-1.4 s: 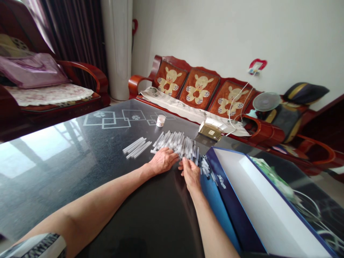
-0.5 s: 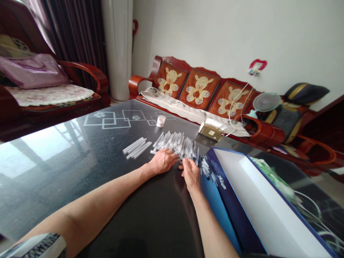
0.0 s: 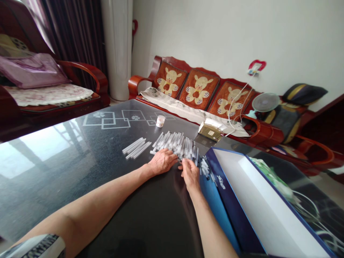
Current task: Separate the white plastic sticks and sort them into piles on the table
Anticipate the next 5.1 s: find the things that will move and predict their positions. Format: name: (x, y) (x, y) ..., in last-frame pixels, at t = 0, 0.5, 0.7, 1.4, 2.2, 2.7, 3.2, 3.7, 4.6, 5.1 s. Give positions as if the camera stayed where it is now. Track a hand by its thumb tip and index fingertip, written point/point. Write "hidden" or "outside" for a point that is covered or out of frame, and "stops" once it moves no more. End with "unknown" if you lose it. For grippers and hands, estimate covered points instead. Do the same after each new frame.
white plastic pen tube: (164, 156) (165, 156) (164, 157) (165, 157) (165, 156) (160, 155) (162, 154) (170, 153) (176, 151) (174, 154)
left hand: (178, 160)/(174, 161) (178, 161)/(174, 161) (178, 161)/(174, 161) (177, 161)/(174, 160) (178, 162)/(177, 161) (176, 159)/(173, 160) (176, 160)/(176, 158) (177, 161)/(180, 162) (173, 154)/(177, 152) (175, 158)/(177, 155)
right hand: (183, 159)/(181, 160) (183, 158)/(181, 161) (182, 159)/(179, 161) (182, 161)/(181, 160) (185, 164)/(182, 160) (191, 163)/(191, 160) (188, 165)/(184, 164) (211, 165)/(207, 164) (192, 154)/(194, 154) (183, 154)/(181, 157)

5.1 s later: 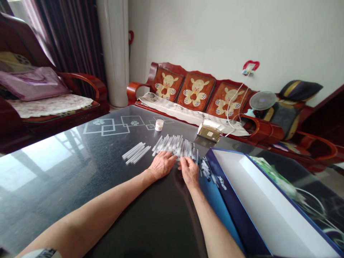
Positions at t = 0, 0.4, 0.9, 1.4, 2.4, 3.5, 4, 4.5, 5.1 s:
white plastic pen tube: (173, 157) (174, 159) (171, 159) (172, 159) (173, 157) (165, 155) (134, 144) (132, 149) (130, 149)
left hand: (175, 160)/(176, 158) (177, 160)/(175, 161) (176, 161)/(176, 161) (176, 160)/(173, 163) (176, 159)/(174, 162) (174, 156)/(171, 162) (142, 140)/(140, 142) (140, 139)/(136, 142) (166, 153)/(164, 156)
right hand: (182, 157)/(180, 159) (183, 157)/(181, 161) (183, 158)/(180, 158) (182, 159)/(180, 157) (185, 157)/(181, 156) (184, 159)/(181, 159) (180, 159)/(179, 160) (180, 161)/(179, 159) (207, 160)/(204, 158)

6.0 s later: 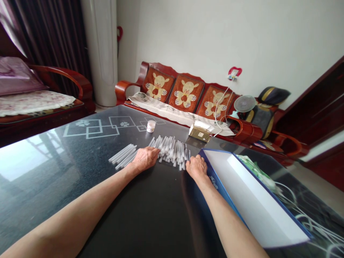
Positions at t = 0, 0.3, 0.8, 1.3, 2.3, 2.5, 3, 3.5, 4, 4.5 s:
white plastic pen tube: (189, 156) (189, 156) (179, 153) (163, 164) (155, 159) stops
left hand: (157, 153)/(158, 155) (157, 154)/(158, 155) (162, 152)/(161, 152) (170, 154)/(169, 155) (169, 162)/(166, 163) stops
right hand: (189, 161)/(191, 162) (188, 162)/(191, 162) (180, 157)/(177, 162) (159, 168)/(159, 171) (172, 161)/(170, 159) (171, 162)/(171, 158) (171, 161)/(171, 159) stops

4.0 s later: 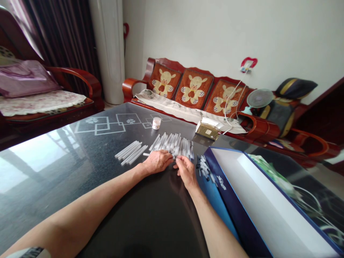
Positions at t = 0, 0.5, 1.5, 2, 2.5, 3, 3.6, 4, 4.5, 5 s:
white plastic pen tube: (159, 156) (159, 156) (157, 156) (158, 157) (160, 158) (156, 156) (148, 148) stops
left hand: (173, 160)/(170, 161) (173, 160)/(169, 162) (172, 159)/(174, 157) (171, 160)/(174, 157) (173, 162)/(173, 161) (172, 160)/(169, 162) (163, 149)/(165, 147) stops
right hand: (177, 158)/(176, 158) (178, 157)/(176, 159) (189, 162)/(186, 160) (201, 162)/(200, 160) (178, 164)/(175, 162) (182, 163)/(183, 155) (180, 168)/(176, 163) (181, 175)/(180, 176) (197, 168)/(198, 172) (193, 180)/(193, 188)

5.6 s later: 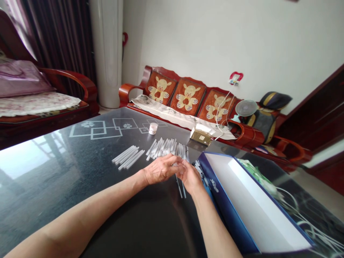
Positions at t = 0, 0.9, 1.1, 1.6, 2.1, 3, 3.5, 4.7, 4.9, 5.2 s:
white plastic pen tube: (169, 165) (167, 163) (167, 165) (164, 164) (122, 148) (121, 155) stops
thin pen refill: (179, 186) (179, 186) (179, 186) (179, 186) (179, 186) (179, 186) (179, 186) (179, 177) (180, 177) hidden
thin pen refill: (183, 187) (183, 187) (183, 187) (183, 187) (183, 187) (183, 187) (183, 187) (180, 178) (181, 176) hidden
left hand: (177, 170)/(183, 170) (174, 163)/(172, 162) (173, 166)/(174, 161) (173, 161)/(172, 169) (129, 144)/(127, 147) (153, 149)/(153, 151) (154, 151)/(155, 151) stops
right hand: (182, 159)/(179, 160) (180, 158)/(177, 158) (180, 158)/(177, 159) (196, 157)/(192, 159) (187, 162)/(183, 166) (168, 171)/(165, 168) (190, 166)/(190, 161) (184, 183)/(185, 183) (186, 184)/(184, 181) (191, 177)/(189, 174)

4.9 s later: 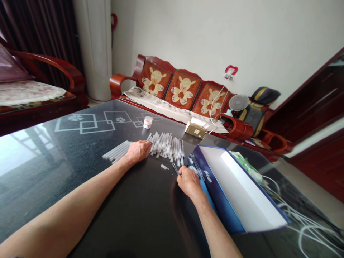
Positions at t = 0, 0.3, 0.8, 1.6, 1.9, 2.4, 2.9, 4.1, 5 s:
thin pen refill: (175, 170) hidden hidden hidden hidden hidden (195, 166) stops
thin pen refill: (177, 169) hidden hidden hidden hidden hidden (198, 166) stops
bunch of small translucent pen caps: (193, 168) (193, 168) (193, 168) (193, 168) (188, 170) (187, 171) (183, 177) (190, 179) (181, 166)
small translucent pen cap: (164, 167) (164, 167) (164, 167) (164, 167) (164, 167) (164, 167) (164, 167) (174, 171) hidden
left hand: (150, 146)/(150, 147) (150, 145)/(150, 148) (150, 146)/(151, 148) (150, 147)/(151, 148) (150, 147)/(150, 148) (151, 147)/(151, 148) (151, 147)/(150, 149) (172, 178)/(173, 161) (167, 171)/(173, 160)
right hand: (181, 177)/(179, 174) (186, 170)/(184, 167) (191, 158)/(186, 157) (195, 160)/(190, 154) (188, 164)/(186, 160) (183, 168)/(184, 163) (179, 173)/(174, 171) (178, 182)/(180, 169) (173, 179)/(170, 160)

